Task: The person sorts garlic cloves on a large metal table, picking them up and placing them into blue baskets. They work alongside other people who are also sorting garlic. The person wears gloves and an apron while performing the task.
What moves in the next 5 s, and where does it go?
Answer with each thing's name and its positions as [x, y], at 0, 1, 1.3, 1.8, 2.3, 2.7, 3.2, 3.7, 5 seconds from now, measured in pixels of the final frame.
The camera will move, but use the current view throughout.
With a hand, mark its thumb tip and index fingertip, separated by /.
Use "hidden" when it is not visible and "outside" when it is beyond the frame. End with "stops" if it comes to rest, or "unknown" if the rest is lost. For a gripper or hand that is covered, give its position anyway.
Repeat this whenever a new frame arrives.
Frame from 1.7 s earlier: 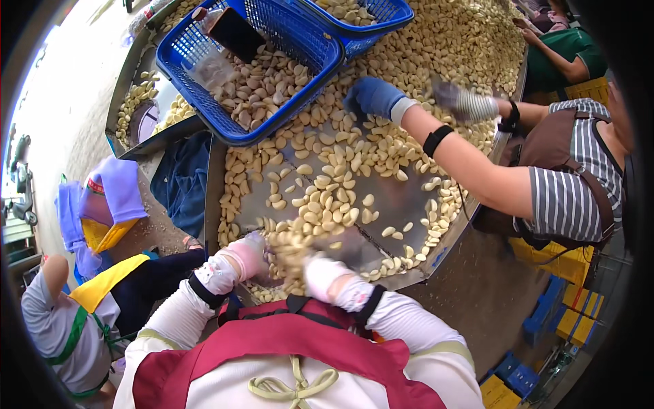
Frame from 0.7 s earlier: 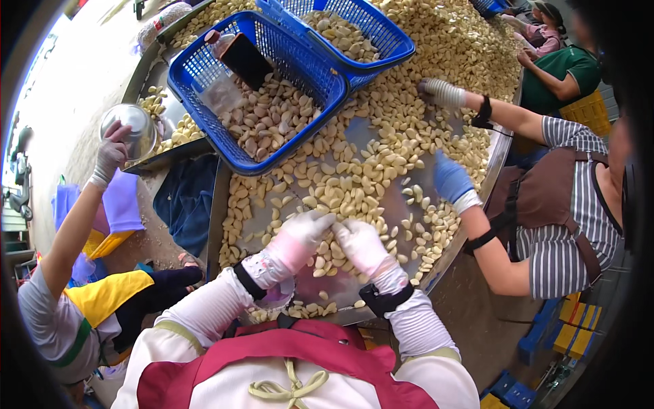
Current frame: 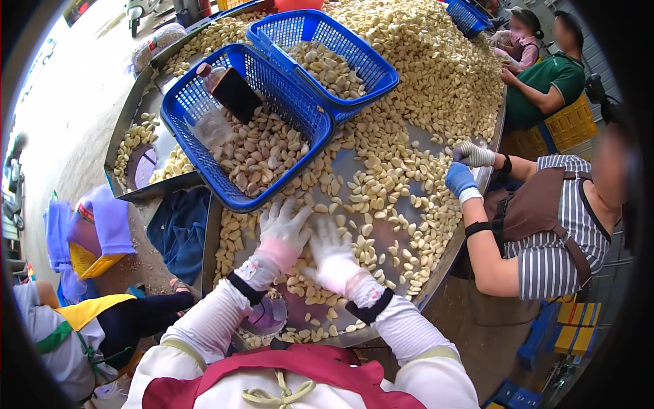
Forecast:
pile of peeled garlic cloves: [307, 261] [310, 262] [285, 299] [288, 250] [323, 239] [309, 254] [305, 254] [289, 270] [305, 268]
left hand: [309, 233]/[309, 210] [275, 258]/[270, 228] [266, 306]/[273, 298] [258, 251]/[263, 228] [287, 255]/[281, 219] [283, 237]/[277, 229] [279, 239]/[277, 234] [273, 234]/[268, 232] [302, 257]/[296, 228]
right hand: [314, 245]/[326, 217] [345, 274]/[336, 221] [307, 305]/[294, 284] [313, 225]/[312, 219] [358, 217]/[377, 182] [330, 278]/[326, 257] [336, 222]/[333, 216] [301, 221]/[304, 219] [332, 235]/[330, 209]

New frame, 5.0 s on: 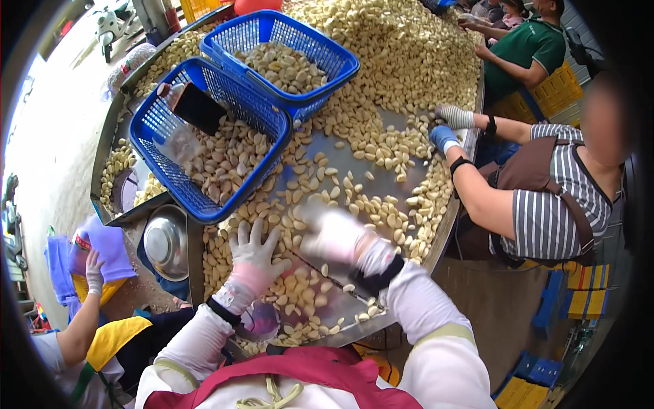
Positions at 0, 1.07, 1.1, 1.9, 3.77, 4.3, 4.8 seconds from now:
pile of peeled garlic cloves: [291, 271] [296, 232] [297, 231] [316, 252] [313, 264] [303, 269] [274, 264]
left hand: [287, 260]/[278, 231] [293, 270]/[282, 238] [292, 270]/[281, 238] [290, 268]/[281, 222] [296, 247]/[293, 240] [293, 251]/[289, 242] [248, 254]/[245, 246]
right hand: [314, 235]/[309, 208] [341, 102]/[346, 97] [341, 111]/[345, 106] [343, 261]/[352, 211] [325, 242]/[329, 235] [310, 241]/[312, 241] [283, 263]/[286, 260]

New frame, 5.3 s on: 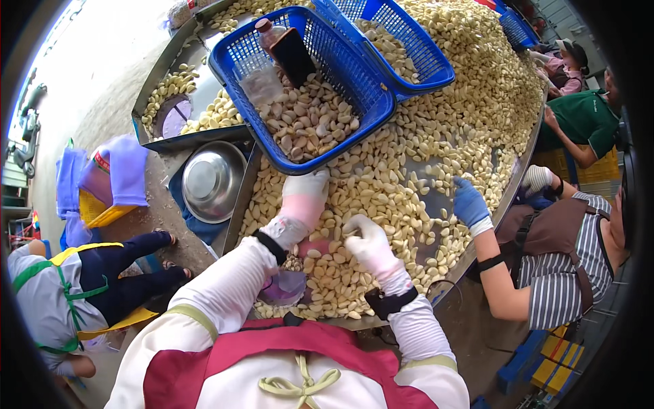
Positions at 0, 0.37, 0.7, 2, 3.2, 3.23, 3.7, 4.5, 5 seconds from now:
pile of peeled garlic cloves: [342, 230] [339, 231] [321, 228] [331, 236] [356, 233] [357, 233] [361, 235] [348, 250] [356, 245]
left hand: [327, 188]/[328, 180] [319, 227]/[312, 188] [310, 236]/[307, 188] [292, 224]/[295, 217] [349, 193]/[352, 190] [350, 186]/[352, 184] [355, 182]/[356, 182] [316, 240]/[328, 197] [315, 246]/[320, 232]
right hand: [343, 236]/[341, 231] [352, 191]/[355, 173] [330, 181]/[329, 172] [406, 110]/[418, 104] [377, 202]/[383, 196] [376, 202]/[382, 196] [397, 201]/[392, 196] [378, 272]/[386, 245] [419, 168]/[410, 166]

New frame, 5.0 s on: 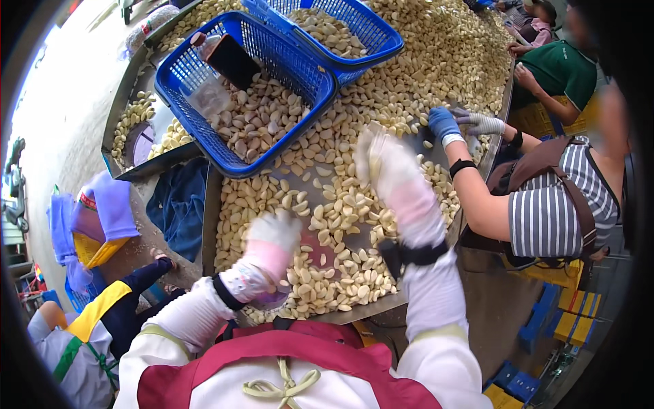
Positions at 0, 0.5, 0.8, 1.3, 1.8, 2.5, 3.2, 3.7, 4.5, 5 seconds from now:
pile of peeled garlic cloves: [332, 235] [338, 235] [356, 245] [343, 246] [305, 261] [327, 266] [352, 267] [352, 269] [298, 245] [282, 217]
left hand: [291, 244]/[293, 229] [324, 242]/[327, 239] [333, 245]/[333, 242] [319, 210]/[315, 210] [295, 217]/[294, 212] [314, 233]/[314, 230] [321, 266]/[321, 264] [326, 274]/[324, 273] [263, 268]/[269, 255] [254, 227]/[253, 198]
right hand: [374, 144]/[364, 144] [354, 240]/[357, 232] [376, 230]/[372, 220] [377, 214]/[379, 213] [309, 267]/[312, 263] [334, 238]/[335, 233] [365, 233]/[367, 235] [375, 249]/[377, 250] [331, 262]/[328, 209] [290, 173]/[288, 171]

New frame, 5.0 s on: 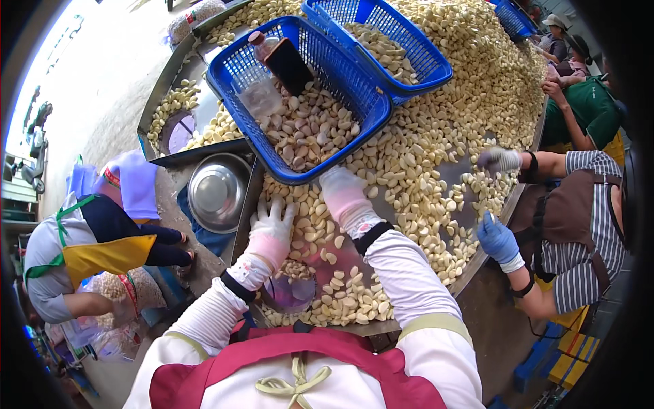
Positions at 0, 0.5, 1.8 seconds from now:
pile of peeled garlic cloves: [315, 227] [349, 224] [349, 244]
left hand: [285, 232]/[288, 204] [312, 210]/[295, 182] [303, 240]/[302, 207]
right hand: [328, 185]/[326, 183] [386, 132]/[404, 115] [426, 94]/[417, 87]

